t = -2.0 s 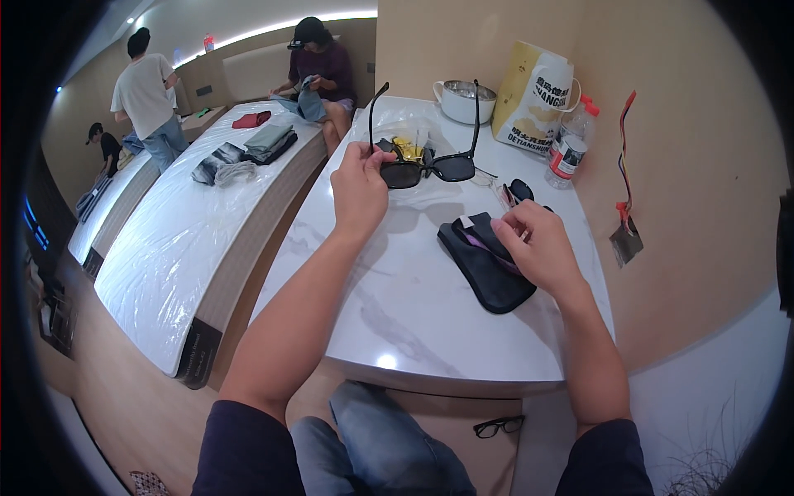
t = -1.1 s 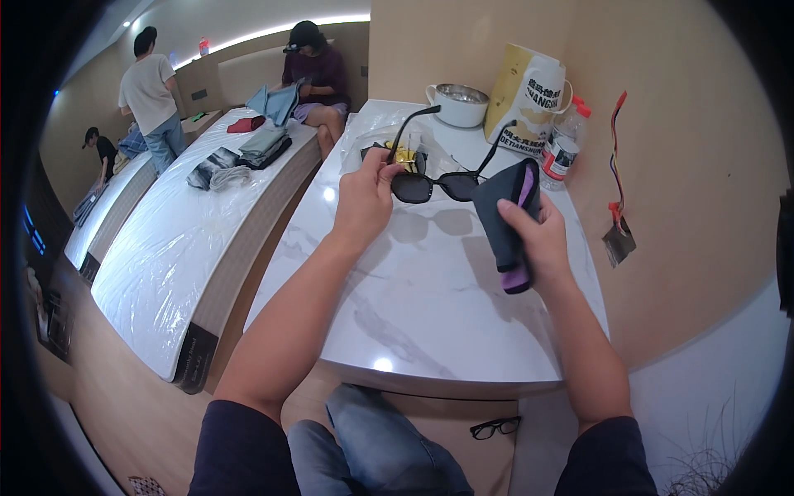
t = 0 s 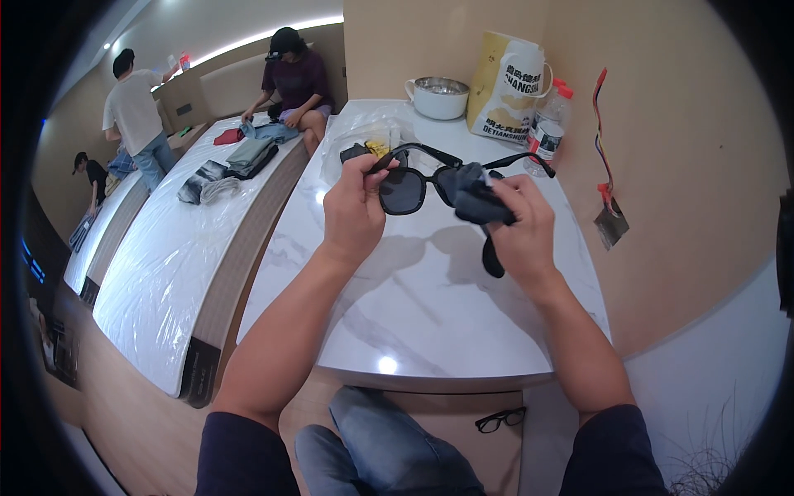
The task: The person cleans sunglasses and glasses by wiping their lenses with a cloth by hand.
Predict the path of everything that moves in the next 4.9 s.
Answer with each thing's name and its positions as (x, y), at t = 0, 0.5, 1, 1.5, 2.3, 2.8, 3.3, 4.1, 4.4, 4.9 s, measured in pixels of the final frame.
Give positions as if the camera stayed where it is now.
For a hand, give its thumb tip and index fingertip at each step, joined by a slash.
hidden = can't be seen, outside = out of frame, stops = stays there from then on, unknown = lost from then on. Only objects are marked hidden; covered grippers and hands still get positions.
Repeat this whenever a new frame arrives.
black sunglasses: (429, 182) (430, 190) (432, 189) (433, 189) (427, 189) (456, 194) (446, 205) (461, 200) (461, 199) (448, 208)
dark gray and purple cloth: (481, 208) (462, 229) (468, 223) (476, 211) (455, 228) (445, 227) (437, 254) (447, 233) (442, 237) (438, 262)
left hand: (375, 168)/(376, 159) (377, 176)/(380, 167) (377, 175)/(381, 167) (375, 174)/(381, 167) (374, 174)/(378, 169) (403, 191)/(404, 183) (404, 188)/(402, 179) (408, 188)/(409, 179) (413, 190)/(412, 182) (405, 186)/(406, 179)
right hand: (486, 215)/(483, 183) (476, 228)/(468, 196) (479, 226)/(473, 193) (484, 218)/(481, 185) (476, 228)/(469, 193) (458, 245)/(446, 205) (457, 256)/(435, 217) (466, 245)/(441, 207) (461, 246)/(441, 211) (455, 257)/(432, 220)

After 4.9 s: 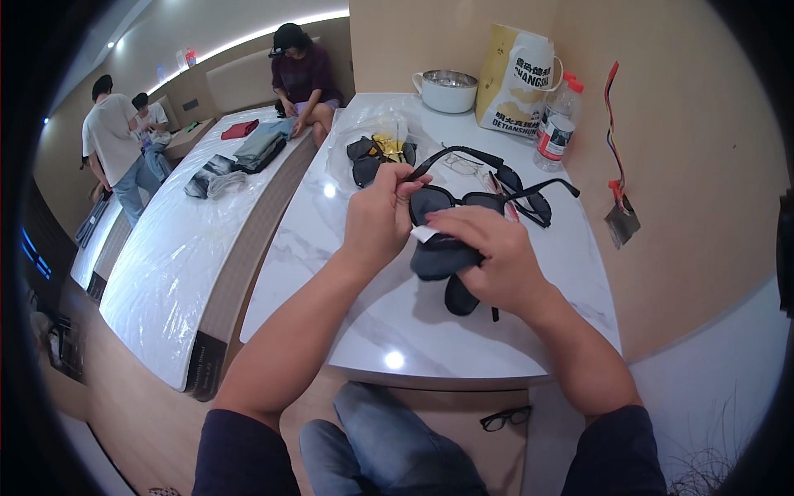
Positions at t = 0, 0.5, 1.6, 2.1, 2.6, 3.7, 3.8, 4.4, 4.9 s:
black sunglasses: (458, 202) (460, 205) (486, 198) (469, 203) (476, 172) (468, 170) (475, 174) (465, 178) (461, 175)
dark gray and purple cloth: (447, 258) (442, 253) (456, 284) (456, 284) (456, 284) (499, 196) (525, 183) (493, 197) (484, 203)
left hand: (414, 180)/(415, 172) (413, 183)/(414, 175) (433, 184)/(437, 185) (435, 192)/(448, 170) (430, 182)/(425, 187) (414, 174)/(415, 189) (416, 177)/(418, 190) stops
right hand: (465, 253)/(440, 214) (460, 252)/(438, 216) (480, 198)/(488, 186) (495, 220)/(477, 181) (485, 217)/(485, 186) (516, 203)/(511, 170) (531, 194)/(529, 160) (514, 209)/(500, 171) (508, 210)/(494, 176)

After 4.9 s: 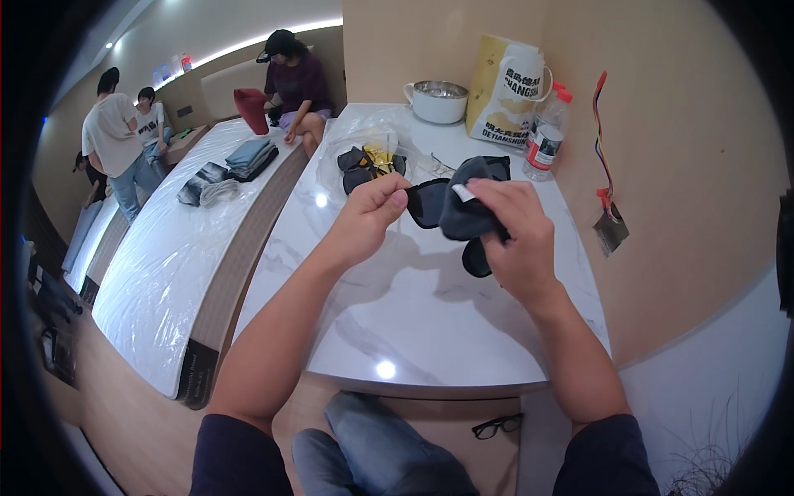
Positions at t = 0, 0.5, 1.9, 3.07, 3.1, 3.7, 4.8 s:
black sunglasses: (449, 186) (459, 190) (447, 190) (455, 181) (455, 181) (471, 184) (468, 182)
dark gray and purple cloth: (471, 213) (488, 204) (469, 214) (482, 201) (480, 203) (444, 222) (443, 227)
left hand: (409, 190)/(410, 205) (412, 193)/(415, 204) (404, 187)/(407, 199) (407, 187)/(414, 196) (408, 189)/(415, 198) (418, 204)/(428, 206) (421, 206)/(427, 207)
right hand: (496, 220)/(481, 186) (506, 212)/(495, 178) (492, 227)/(473, 189) (494, 220)/(482, 174) (491, 222)/(479, 176) (469, 245)/(447, 199) (472, 243)/(448, 202)

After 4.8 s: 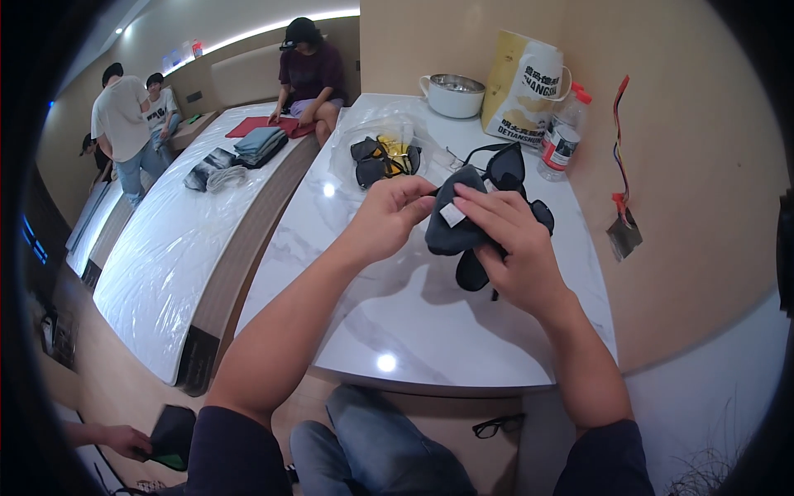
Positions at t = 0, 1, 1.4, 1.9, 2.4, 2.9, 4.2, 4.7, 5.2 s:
black sunglasses: (485, 179) (482, 173) (484, 175) (487, 182) (485, 187) (485, 171) (432, 161) (453, 147) (476, 194)
dark gray and purple cloth: (460, 223) (474, 213) (473, 215) (460, 224) (452, 238) (472, 219) (429, 216) (481, 292) (481, 292)
left hand: (436, 200)/(442, 202) (432, 201)/(438, 204) (433, 203)/(440, 206) (434, 203)/(442, 205) (436, 200)/(444, 203) (438, 197)/(443, 199) (363, 186)/(372, 174) (393, 157)/(404, 173) (420, 183)/(434, 184)
right hand: (488, 241)/(466, 198) (492, 234)/(476, 191) (491, 236)/(474, 195) (484, 244)/(463, 202) (479, 252)/(452, 213) (492, 237)/(471, 196) (451, 241)/(433, 203) (479, 234)/(484, 224) (535, 171)/(518, 184)

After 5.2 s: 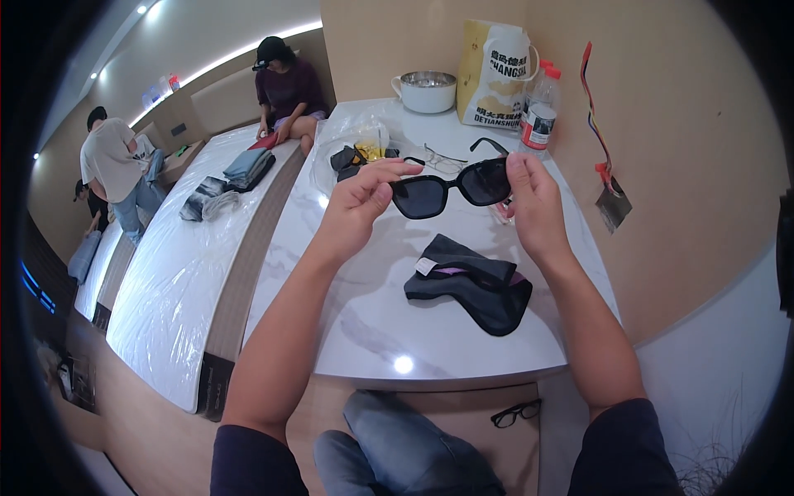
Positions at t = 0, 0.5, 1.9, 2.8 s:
black sunglasses: (453, 186) (456, 195) (447, 194) (434, 187)
left hand: (396, 185)/(410, 183) (402, 195)/(411, 191) (387, 177)/(409, 170) (333, 176)/(331, 164)
right hand: (507, 155)/(495, 170) (507, 158)/(499, 164) (499, 161)/(477, 171) (486, 179)/(475, 202)

